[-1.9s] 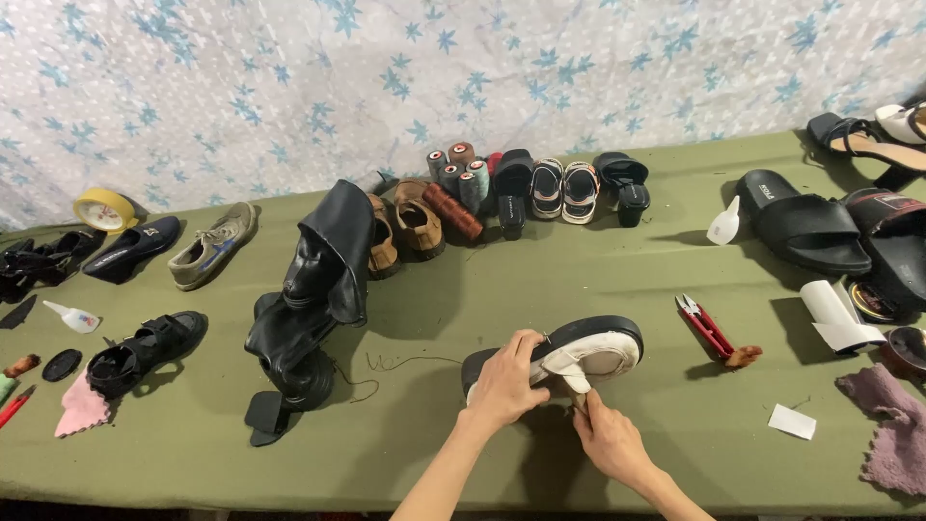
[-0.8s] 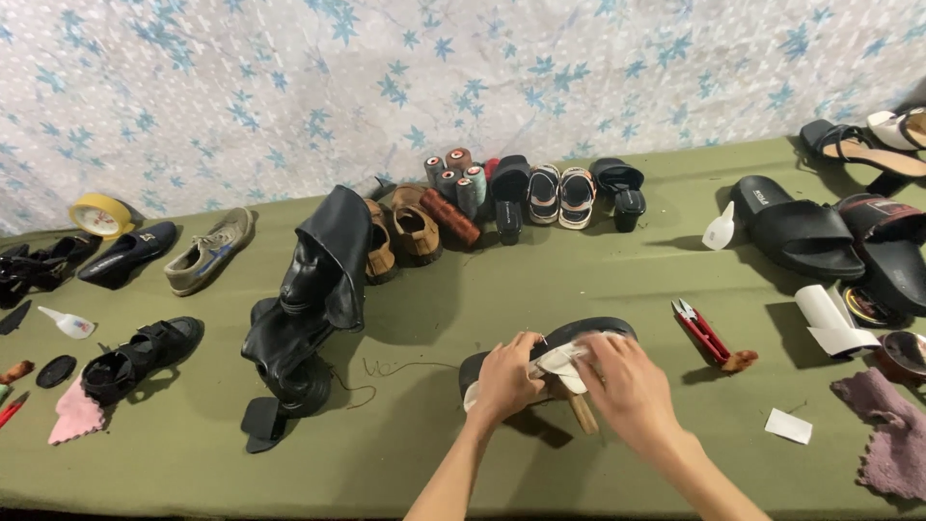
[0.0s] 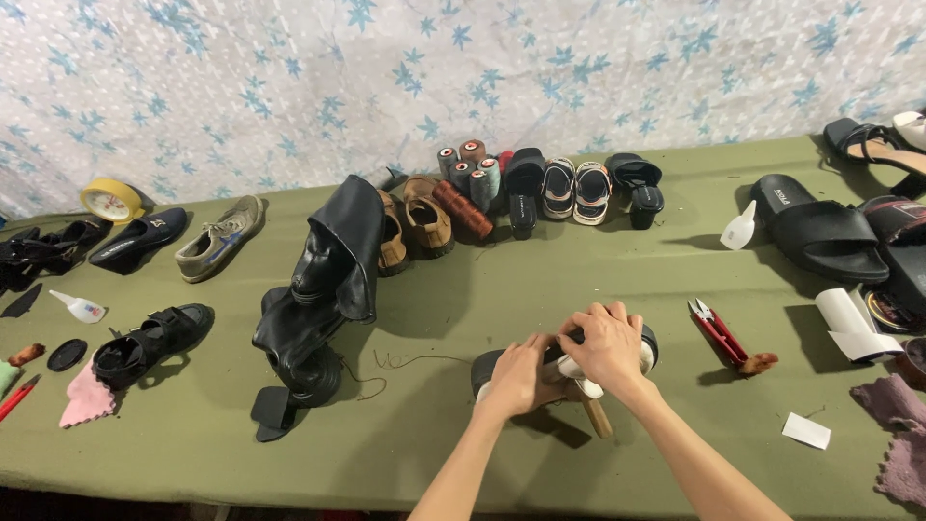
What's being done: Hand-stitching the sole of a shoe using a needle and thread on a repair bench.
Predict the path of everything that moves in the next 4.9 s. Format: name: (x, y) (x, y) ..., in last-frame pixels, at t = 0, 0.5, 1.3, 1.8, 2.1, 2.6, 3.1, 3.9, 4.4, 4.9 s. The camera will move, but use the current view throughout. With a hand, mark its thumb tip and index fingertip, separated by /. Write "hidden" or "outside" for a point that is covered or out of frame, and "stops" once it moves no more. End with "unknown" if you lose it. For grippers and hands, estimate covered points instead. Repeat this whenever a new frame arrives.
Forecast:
wooden-handled stitching awl: (596, 415) (596, 415) (596, 415) (596, 415) (596, 415) (596, 415) (596, 415) (587, 398) stops
left hand: (569, 394)/(558, 348) (541, 350)/(548, 329) (544, 335)/(548, 333) (523, 301)/(520, 322) (528, 310)/(532, 323) (557, 388)/(549, 344) (565, 391)/(555, 342) (541, 376)/(552, 335) (527, 376)/(551, 333) (526, 375)/(552, 334)
right hand: (562, 340)/(570, 340) (560, 344)/(571, 344) (561, 341)/(569, 342) (556, 341)/(570, 340) (560, 342)/(571, 341) (560, 343)/(570, 341) (587, 351)/(581, 346) (579, 400)/(588, 417) (584, 397)/(589, 423) (585, 408)/(603, 423)

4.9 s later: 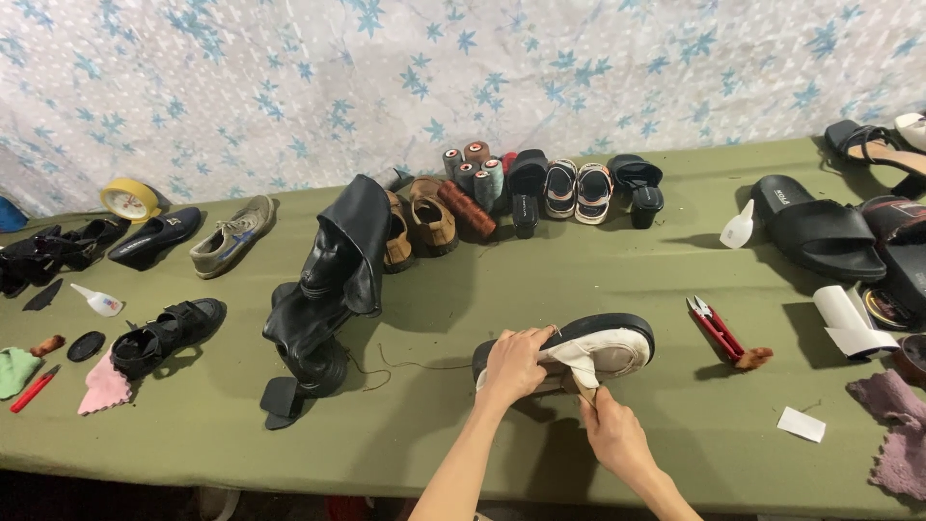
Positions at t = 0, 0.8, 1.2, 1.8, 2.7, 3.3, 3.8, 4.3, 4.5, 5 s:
white sandal with black sole: (566, 356) (566, 354) (568, 356) (567, 356) (554, 307) (548, 301) (548, 299) stops
wooden-handled stitching awl: (587, 395) (584, 392) (585, 394) (587, 395) (577, 342) (566, 335) (569, 336) (567, 331) stops
left hand: (526, 369)/(552, 330) (524, 364)/(551, 332) (522, 363)/(550, 330) (523, 361)/(550, 331) (516, 314)/(535, 300) (512, 307)/(531, 288) (511, 305)/(531, 286) (516, 306)/(528, 284) (524, 309)/(526, 283) (544, 299)/(529, 279)
right hand: (583, 402)/(601, 417) (580, 392)/(583, 417) (583, 401)/(590, 425) (584, 407)/(604, 417) (578, 353)/(595, 369) (561, 340)/(567, 360) (567, 347)/(582, 357) (562, 337)/(570, 353) (558, 334)/(567, 352) (559, 331)/(563, 350)

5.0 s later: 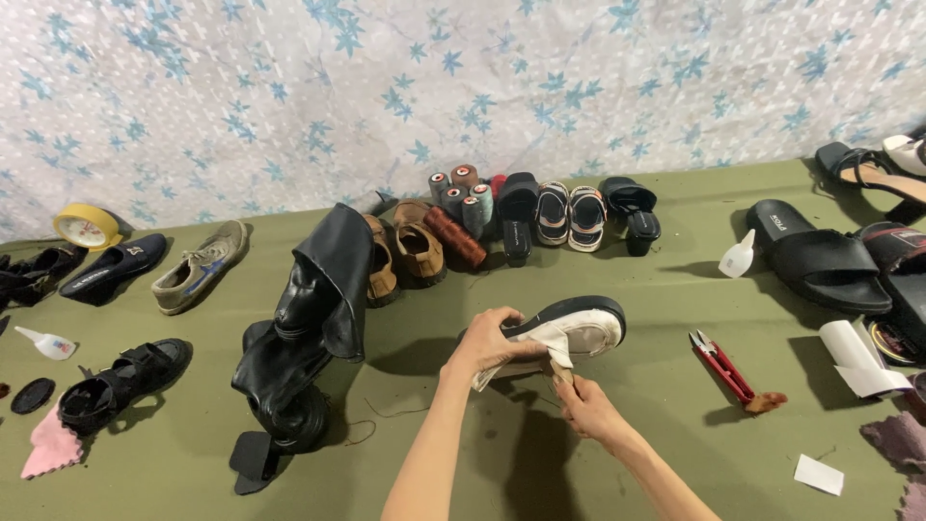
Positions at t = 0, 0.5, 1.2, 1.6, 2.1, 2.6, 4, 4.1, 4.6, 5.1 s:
brown stitching thread: (396, 414) (397, 413) (403, 397) stops
left hand: (543, 349)/(524, 321) (516, 313)/(517, 319) (529, 324)/(527, 325) (532, 326)/(524, 329) (525, 326)/(518, 331) (529, 320)/(527, 320) (521, 318)/(515, 331) (518, 317)/(511, 331) (513, 314)/(504, 335) (510, 312)/(506, 332)
right hand: (558, 377)/(563, 398) (559, 379)/(566, 398) (560, 381)/(568, 403) (566, 386)/(579, 394) (567, 386)/(582, 391) (566, 386)/(582, 394) (568, 386)/(584, 399) (568, 389)/(584, 395) stops

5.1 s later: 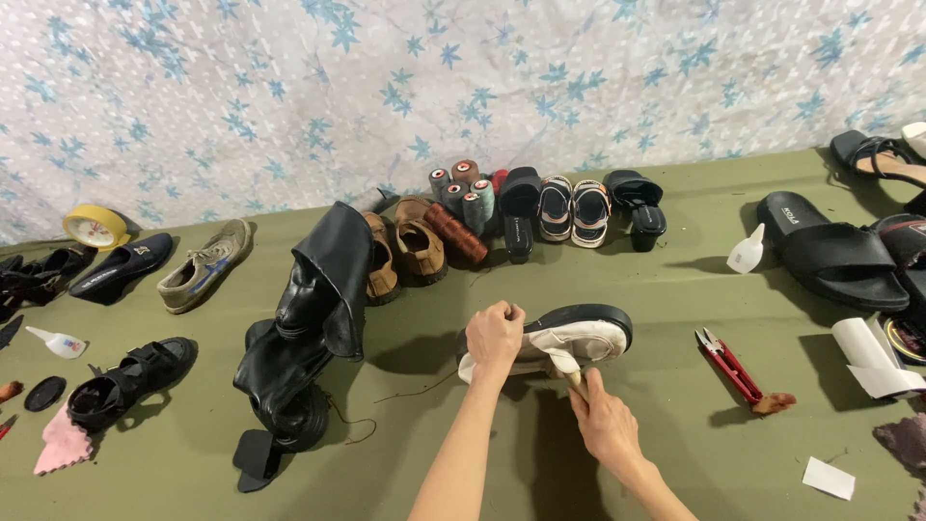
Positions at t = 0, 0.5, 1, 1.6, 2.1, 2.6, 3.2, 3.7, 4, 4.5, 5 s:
left hand: (512, 310)/(508, 331) (474, 304)/(477, 306) (486, 316)/(487, 299) (530, 322)/(529, 325) (529, 321)/(529, 325) (529, 321)/(530, 322) (521, 317)/(524, 320) (520, 324)/(530, 324) stops
right hand: (575, 393)/(591, 396) (567, 389)/(576, 400) (567, 385)/(572, 404) (563, 385)/(569, 403) (563, 384)/(569, 403) (563, 382)/(565, 401) (561, 385)/(567, 395) (568, 379)/(562, 396) stops

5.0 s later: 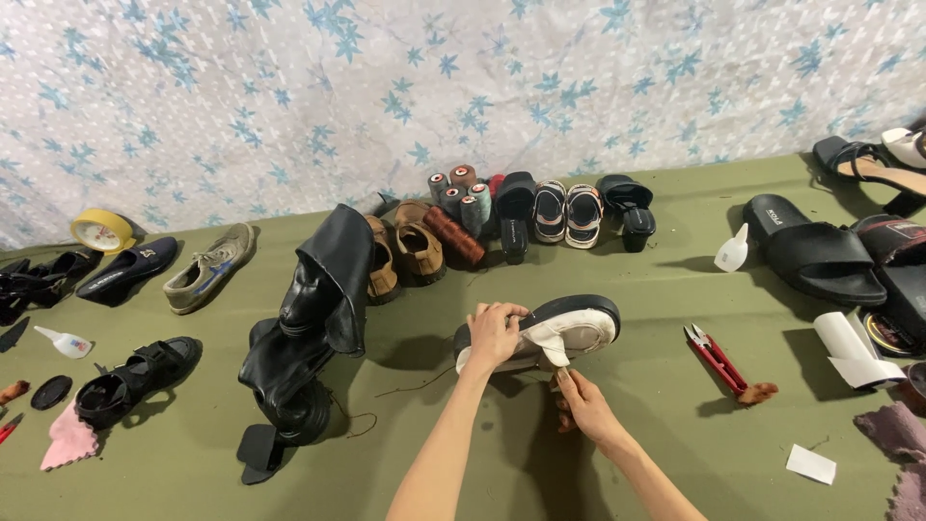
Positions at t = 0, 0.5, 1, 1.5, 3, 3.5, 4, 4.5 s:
left hand: (513, 318)/(527, 316) (513, 306)/(530, 317) (523, 311)/(523, 318) (503, 315)/(521, 317) (515, 305)/(509, 309) (524, 322)/(520, 327) stops

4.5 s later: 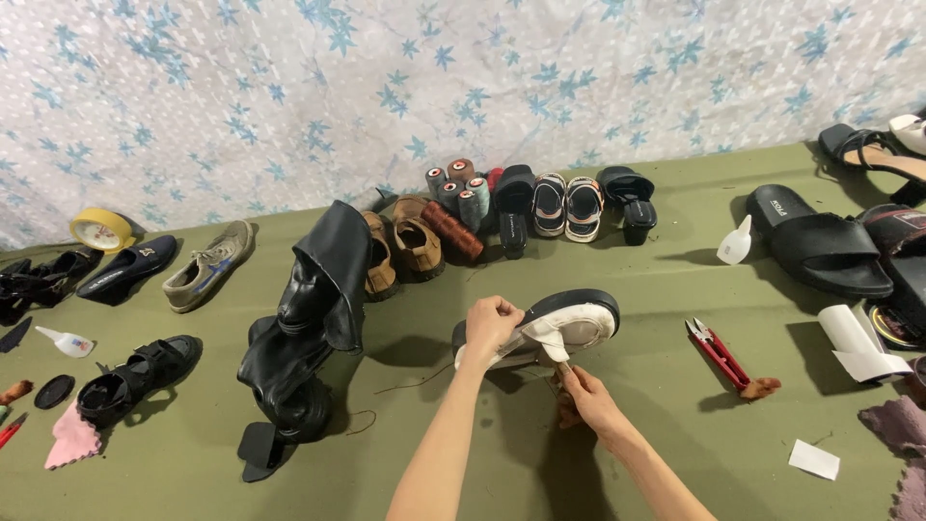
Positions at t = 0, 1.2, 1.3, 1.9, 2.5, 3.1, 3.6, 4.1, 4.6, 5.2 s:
right hand: (565, 369)/(554, 382) (567, 376)/(587, 386) (570, 376)/(587, 388) (570, 376)/(590, 385) (573, 377)/(595, 383) (576, 383)/(596, 386) (569, 391)/(589, 402) (565, 387)/(586, 400) (565, 382)/(573, 403) (574, 394)/(595, 401)

